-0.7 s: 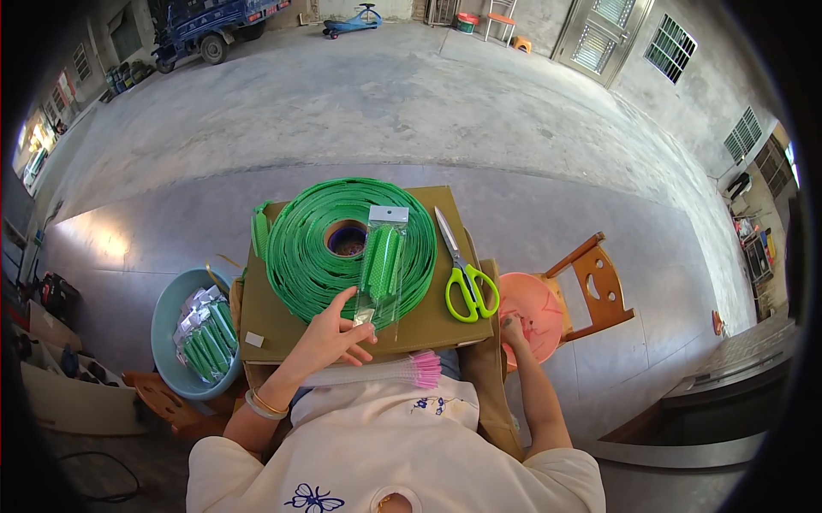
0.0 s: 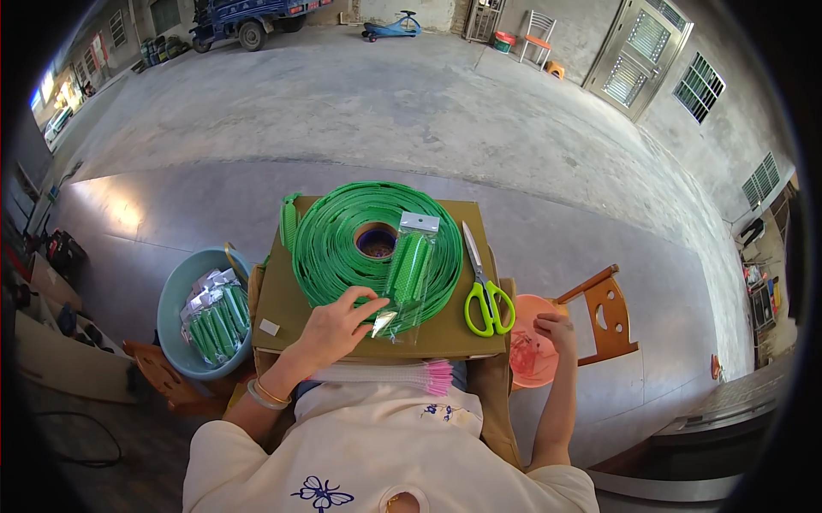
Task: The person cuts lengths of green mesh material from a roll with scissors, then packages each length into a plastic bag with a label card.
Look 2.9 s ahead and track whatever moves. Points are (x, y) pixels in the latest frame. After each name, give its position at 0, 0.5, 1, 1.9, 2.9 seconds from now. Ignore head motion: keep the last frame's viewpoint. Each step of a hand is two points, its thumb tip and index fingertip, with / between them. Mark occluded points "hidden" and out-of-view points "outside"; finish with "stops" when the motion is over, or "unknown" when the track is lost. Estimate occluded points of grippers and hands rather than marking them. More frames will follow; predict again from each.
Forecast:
clear plastic bag of green mesh with label card: (410, 271) (410, 271) (402, 278) (400, 287) (390, 284)
left hand: (367, 326)/(384, 303) (388, 320)/(395, 315) (385, 321)/(382, 317) (401, 326)/(406, 317) (379, 328)/(376, 332)
right hand: (542, 319)/(540, 315) (531, 338)/(532, 338) (539, 288)/(541, 283) (418, 328)/(421, 321) (410, 326)/(414, 332)

